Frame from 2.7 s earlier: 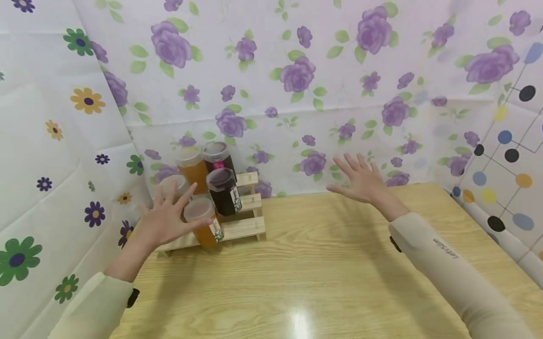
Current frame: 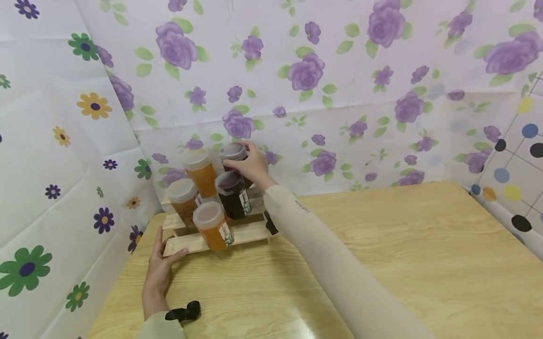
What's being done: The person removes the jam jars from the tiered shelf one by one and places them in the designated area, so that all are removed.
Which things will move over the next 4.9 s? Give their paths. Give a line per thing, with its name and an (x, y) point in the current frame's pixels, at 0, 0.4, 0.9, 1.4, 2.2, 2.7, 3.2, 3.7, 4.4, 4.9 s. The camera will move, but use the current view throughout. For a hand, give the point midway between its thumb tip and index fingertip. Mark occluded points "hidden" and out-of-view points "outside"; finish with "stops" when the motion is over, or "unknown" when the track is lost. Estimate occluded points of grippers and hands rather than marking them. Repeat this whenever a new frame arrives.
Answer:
dark red jam jar with pink label: (237, 160) (253, 165) (292, 152) (341, 165) (341, 189) stops
right hand: (231, 151) (245, 150) (287, 137) (336, 149) (338, 177) (340, 177) (338, 174) (314, 138) (205, 148) (194, 157)

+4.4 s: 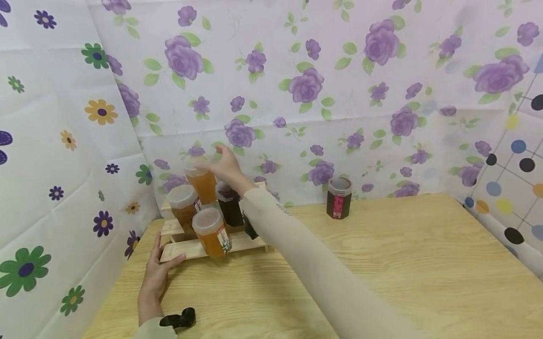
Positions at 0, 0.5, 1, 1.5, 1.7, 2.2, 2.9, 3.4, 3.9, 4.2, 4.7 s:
golden yellow jam jar: (202, 183) (202, 181) (205, 176) (217, 152) (231, 140) (295, 132) (372, 163) (373, 189) (369, 194) stops
right hand: (207, 154) (196, 163) (202, 159) (213, 139) (228, 127) (288, 119) (365, 146) (369, 175) (365, 182) (365, 180) (372, 155)

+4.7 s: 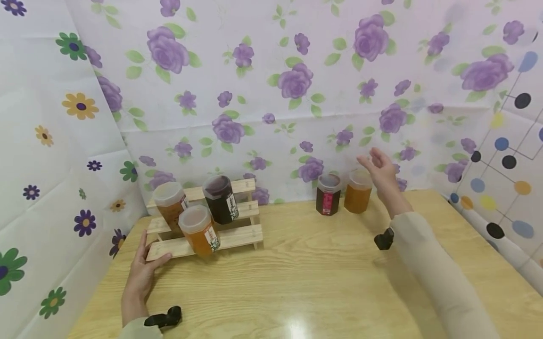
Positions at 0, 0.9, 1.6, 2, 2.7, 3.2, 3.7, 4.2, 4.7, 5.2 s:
dark purple jam jar with white label: (221, 200) (221, 200) (223, 199) (234, 199) (285, 196) (320, 204) (334, 211) stops
right hand: (361, 153) (246, 179) (219, 185) (229, 185) (282, 178) (315, 188) (330, 197) stops

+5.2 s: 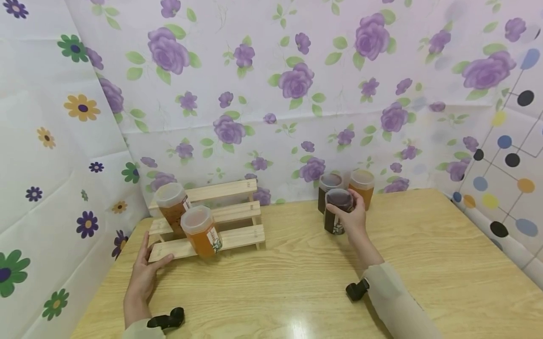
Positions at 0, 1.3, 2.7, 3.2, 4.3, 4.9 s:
speckled amber jam jar: (174, 205) (174, 205) (173, 206) (173, 199) (264, 150) (327, 156)
right hand: (334, 196) (243, 165) (167, 198) (169, 188) (258, 133) (319, 138)

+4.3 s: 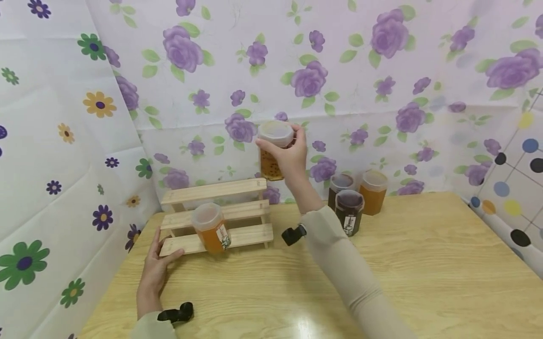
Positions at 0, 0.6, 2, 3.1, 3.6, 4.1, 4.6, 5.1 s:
speckled amber jam jar: (275, 150) (340, 157) (389, 207) stops
right hand: (269, 132) (331, 138) (382, 188) (381, 195) (384, 191) (382, 177) (319, 183) (238, 217)

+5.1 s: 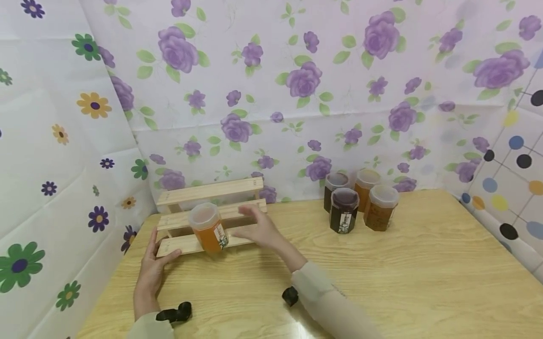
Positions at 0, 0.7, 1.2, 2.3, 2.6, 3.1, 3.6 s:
orange jam jar with white label: (209, 229) (209, 228) (220, 229) (270, 224) (285, 223) (314, 220) (346, 235)
right hand: (235, 217) (204, 213) (215, 215) (266, 210) (281, 209) (313, 207) (344, 218)

